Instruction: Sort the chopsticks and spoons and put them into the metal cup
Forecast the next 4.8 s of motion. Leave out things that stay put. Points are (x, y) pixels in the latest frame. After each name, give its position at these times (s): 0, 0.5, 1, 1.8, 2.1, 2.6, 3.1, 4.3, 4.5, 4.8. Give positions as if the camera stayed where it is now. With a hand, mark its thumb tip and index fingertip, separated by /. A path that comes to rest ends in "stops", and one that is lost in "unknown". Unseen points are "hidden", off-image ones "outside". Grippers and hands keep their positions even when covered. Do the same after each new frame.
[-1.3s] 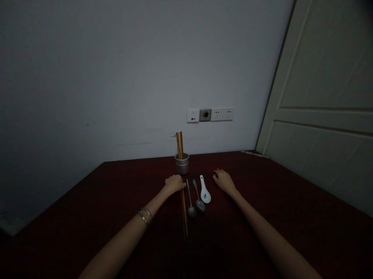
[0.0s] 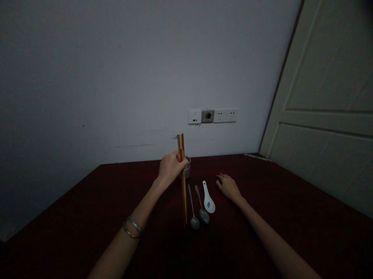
pair of wooden chopsticks: (184, 186) (182, 181) (183, 180) (183, 180) (186, 181) (190, 182) (191, 183) (187, 179) stops
left hand: (184, 159)/(181, 163) (181, 154)/(178, 159) (184, 155)/(181, 157) (186, 158)/(188, 161) (190, 161)/(193, 162) (195, 163)/(196, 166) (195, 165)/(196, 167) (188, 157)/(190, 159) stops
right hand: (218, 181)/(216, 177) (183, 177)/(179, 167) (177, 174)/(177, 178) (183, 175)/(179, 174) (198, 156)/(192, 149) (195, 160)/(189, 153) (194, 161)/(189, 155) (186, 172)/(184, 174) (184, 173)/(182, 174) (182, 174)/(182, 175)

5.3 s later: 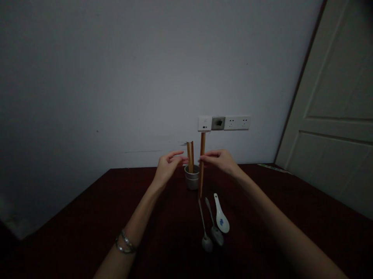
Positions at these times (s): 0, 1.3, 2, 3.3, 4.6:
pair of wooden chopsticks: (202, 165) (196, 159) (194, 160) (194, 160) hidden
left hand: (184, 157)/(184, 153) (164, 178)/(166, 178) (164, 178)/(166, 178) (164, 178)/(167, 179) (167, 181)/(167, 182)
right hand: (200, 157)/(200, 159) (194, 155)/(195, 156) (193, 157)/(194, 158) (193, 160)/(194, 160) (226, 193)/(224, 187)

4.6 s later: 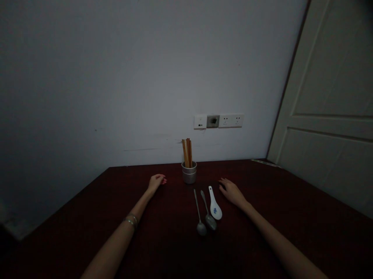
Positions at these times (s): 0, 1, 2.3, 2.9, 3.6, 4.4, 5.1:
slim metal spoon with round bowl: (199, 214) (199, 215) (195, 175) (192, 165) (194, 176) (194, 165) (193, 149)
left hand: (165, 177)/(165, 177) (196, 210)/(203, 211) (196, 181)/(198, 180) (194, 168)/(193, 168) (196, 176)/(195, 177) (188, 169)/(189, 166) (170, 174)/(172, 176)
right hand: (220, 186)/(218, 181) (221, 186)/(218, 181) (220, 186)/(219, 181) (220, 186)/(218, 182) (205, 157)/(203, 157) (195, 146)/(195, 149) (194, 133)/(195, 134)

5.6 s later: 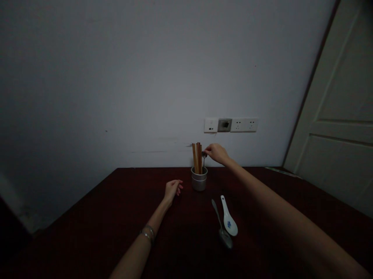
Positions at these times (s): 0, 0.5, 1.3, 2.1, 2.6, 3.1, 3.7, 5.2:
metal spoon with large oval bowl: (221, 226) (221, 226) (221, 226) (221, 226) (221, 226) (221, 226) (221, 224) (208, 177)
left hand: (180, 181)/(183, 183) (180, 181)/(183, 183) (180, 182)/(183, 183) (181, 182)/(183, 184) (182, 184)/(184, 185) (200, 200)/(199, 203) (218, 221)/(223, 221) (211, 179)/(208, 179)
right hand: (204, 151)/(205, 153) (204, 154)/(205, 156) (204, 155)/(204, 156) (223, 172)/(221, 171) (236, 202)/(234, 195) stops

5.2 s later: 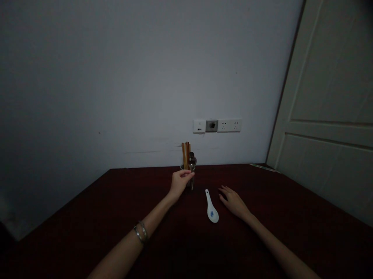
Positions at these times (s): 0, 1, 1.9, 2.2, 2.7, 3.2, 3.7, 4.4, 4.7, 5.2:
metal spoon with large oval bowl: (192, 172) (195, 180) (193, 165) (189, 152) (186, 152) (187, 158) (187, 163) stops
left hand: (194, 174)/(193, 174) (198, 182)/(196, 184) (187, 172)/(188, 173) (169, 172)/(172, 175) (168, 175)/(171, 180) (169, 175)/(171, 180) (169, 175)/(172, 181) stops
right hand: (220, 195)/(218, 189) (196, 161)/(195, 162) (192, 148)/(193, 151) (188, 138)/(189, 140) (186, 138)/(188, 140) (187, 144)/(188, 146) (186, 152)/(186, 154) (186, 156)/(186, 156) (186, 154)/(187, 154) (209, 167)/(209, 168)

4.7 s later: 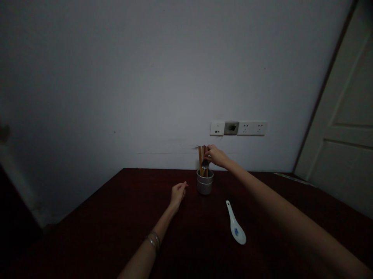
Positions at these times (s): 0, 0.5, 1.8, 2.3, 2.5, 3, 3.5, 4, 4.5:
white ceramic spoon with blue pattern: (235, 225) (235, 225) (236, 222) (236, 222) (237, 224) (235, 209) (222, 199) (219, 192) (221, 182)
left hand: (186, 181)/(188, 187) (188, 183)/(189, 188) (236, 203)/(231, 205) (236, 204)/(234, 205) (236, 205)/(234, 206) (231, 188)/(229, 192) (216, 179)/(215, 183) (212, 174)/(210, 177) (208, 180)/(208, 183)
right hand: (205, 159)/(205, 159) (232, 175)/(231, 176) (243, 202)/(239, 196) (244, 202)/(239, 196) (244, 202)/(239, 196) (244, 202)/(239, 197) (243, 200)/(239, 195) (225, 205)/(222, 210) (234, 184)/(229, 186)

